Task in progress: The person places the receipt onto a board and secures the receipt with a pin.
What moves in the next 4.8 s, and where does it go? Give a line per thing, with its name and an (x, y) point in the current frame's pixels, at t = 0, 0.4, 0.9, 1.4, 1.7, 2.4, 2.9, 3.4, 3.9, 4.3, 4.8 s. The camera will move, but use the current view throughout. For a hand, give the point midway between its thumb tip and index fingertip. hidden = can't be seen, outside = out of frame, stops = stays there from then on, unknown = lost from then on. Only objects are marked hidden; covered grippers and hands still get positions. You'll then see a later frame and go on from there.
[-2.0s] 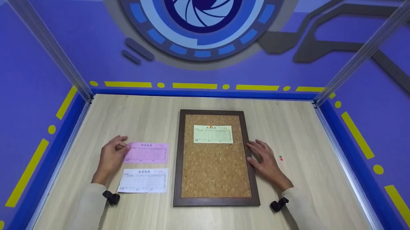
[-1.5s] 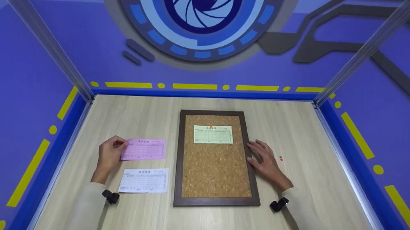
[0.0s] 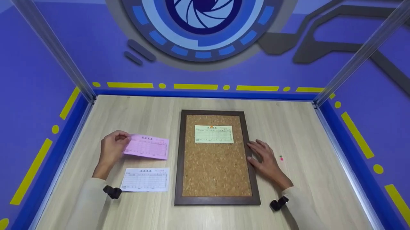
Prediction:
pink receipt: (147, 147) (148, 147) (148, 148) (152, 147) (154, 146) (156, 145) (158, 144) (159, 144) (161, 144) (163, 144) (167, 145)
left hand: (133, 140) (134, 140) (134, 140) (138, 139) (140, 139) (142, 138) (143, 137) (144, 137) (147, 137) (148, 137) (153, 137)

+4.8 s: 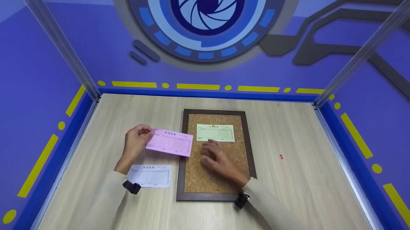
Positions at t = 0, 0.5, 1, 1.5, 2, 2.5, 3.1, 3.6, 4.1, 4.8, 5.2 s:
pink receipt: (170, 142) (172, 142) (171, 141) (172, 141) (176, 140) (183, 140) (189, 140) (195, 141) (203, 141) (212, 144) (215, 146)
left hand: (156, 134) (158, 134) (157, 133) (158, 133) (161, 133) (166, 133) (173, 133) (179, 133) (187, 135) (196, 136) (198, 140)
right hand: (204, 154) (193, 151) (193, 152) (194, 155) (198, 153) (205, 152) (211, 153) (217, 153) (225, 153) (234, 155) (237, 157)

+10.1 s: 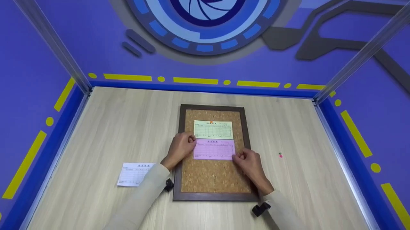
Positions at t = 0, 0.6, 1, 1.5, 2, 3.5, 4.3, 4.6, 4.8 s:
right hand: (238, 160) (237, 159) (237, 158) (237, 157) (247, 155) (269, 157) (272, 157) stops

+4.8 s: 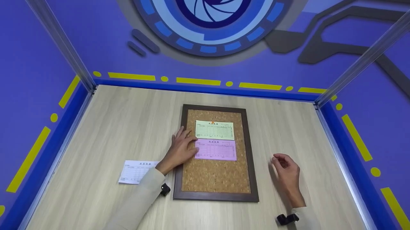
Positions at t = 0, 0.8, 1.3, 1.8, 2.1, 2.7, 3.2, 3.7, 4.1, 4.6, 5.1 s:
right hand: (275, 159) (281, 159) (285, 159) stops

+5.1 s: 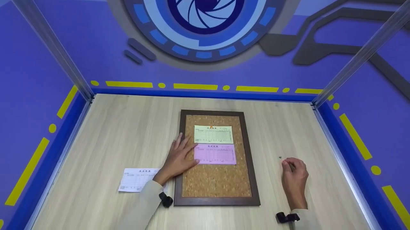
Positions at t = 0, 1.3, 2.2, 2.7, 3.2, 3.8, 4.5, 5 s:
red push pin: (284, 162) (281, 160) (269, 157) (262, 154) (255, 152) (246, 149) (237, 148) (231, 148)
right hand: (286, 163) (282, 164) (272, 160) (264, 157) (257, 156) (248, 152) (239, 151) (233, 151)

